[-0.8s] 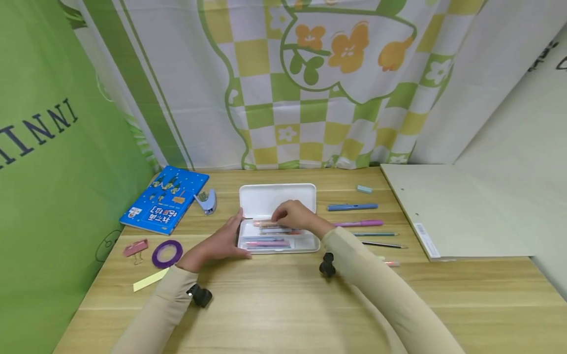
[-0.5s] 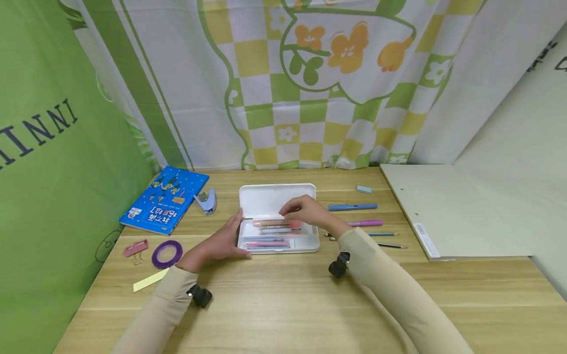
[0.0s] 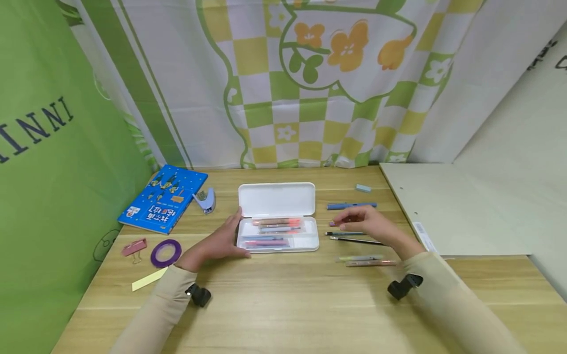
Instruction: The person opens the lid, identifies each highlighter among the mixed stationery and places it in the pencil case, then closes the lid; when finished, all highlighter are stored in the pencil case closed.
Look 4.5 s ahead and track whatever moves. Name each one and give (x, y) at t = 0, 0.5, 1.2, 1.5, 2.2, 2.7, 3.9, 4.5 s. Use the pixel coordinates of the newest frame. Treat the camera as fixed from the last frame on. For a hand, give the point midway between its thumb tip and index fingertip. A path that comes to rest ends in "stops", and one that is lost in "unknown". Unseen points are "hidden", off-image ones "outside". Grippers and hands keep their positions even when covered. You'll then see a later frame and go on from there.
yellow highlighter: (361, 259) (358, 258) (347, 243) (316, 227) (279, 231) stops
peach pink highlighter: (371, 264) (371, 264) (371, 264) (371, 264) (371, 264) (371, 264) (371, 266) (318, 229)
right hand: (339, 223) (359, 251) (348, 242) (317, 226) (280, 229) (302, 223) (365, 264) (314, 228)

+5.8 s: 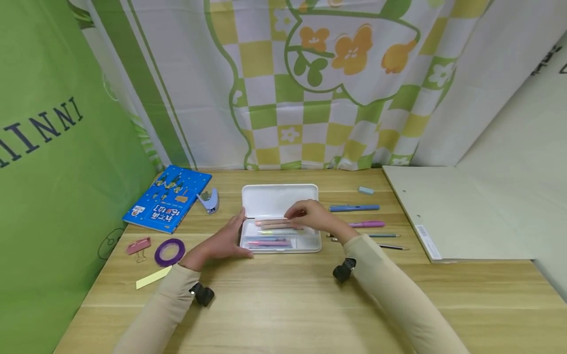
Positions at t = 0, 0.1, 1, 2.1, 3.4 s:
right hand: (292, 218) (299, 212) (319, 192) (314, 234) (336, 219)

